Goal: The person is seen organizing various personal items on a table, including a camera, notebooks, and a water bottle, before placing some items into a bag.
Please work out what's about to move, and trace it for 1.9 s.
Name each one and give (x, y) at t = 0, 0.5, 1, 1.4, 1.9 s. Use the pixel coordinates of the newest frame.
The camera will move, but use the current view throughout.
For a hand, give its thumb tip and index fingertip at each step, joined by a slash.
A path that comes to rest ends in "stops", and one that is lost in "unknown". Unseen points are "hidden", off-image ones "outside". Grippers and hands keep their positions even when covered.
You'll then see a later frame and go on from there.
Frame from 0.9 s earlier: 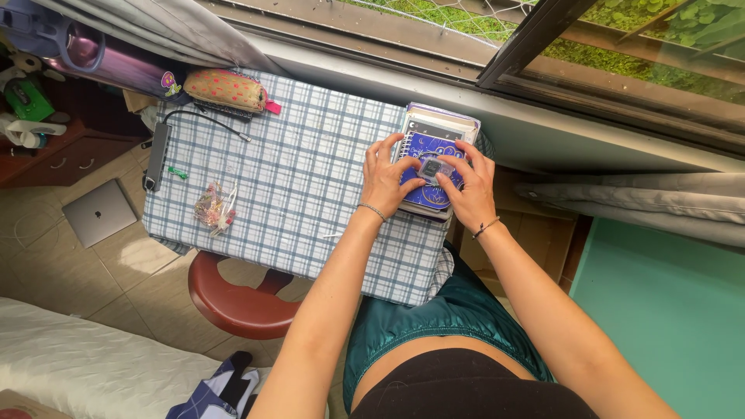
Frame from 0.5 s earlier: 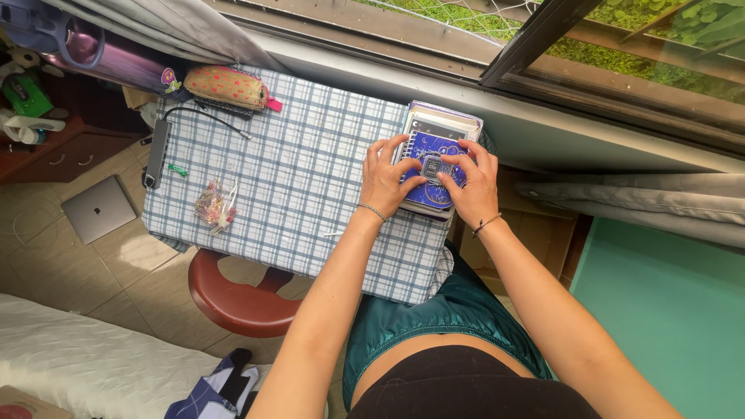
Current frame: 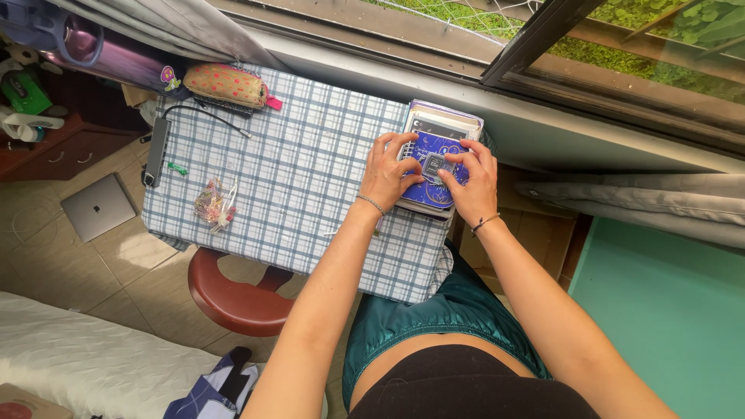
left hand: (420, 181)/(415, 174) (420, 185)/(425, 157) stops
right hand: (440, 174)/(448, 160) (439, 180)/(443, 161) (435, 189)/(454, 163) (438, 192)/(453, 162) (453, 169)/(456, 163)

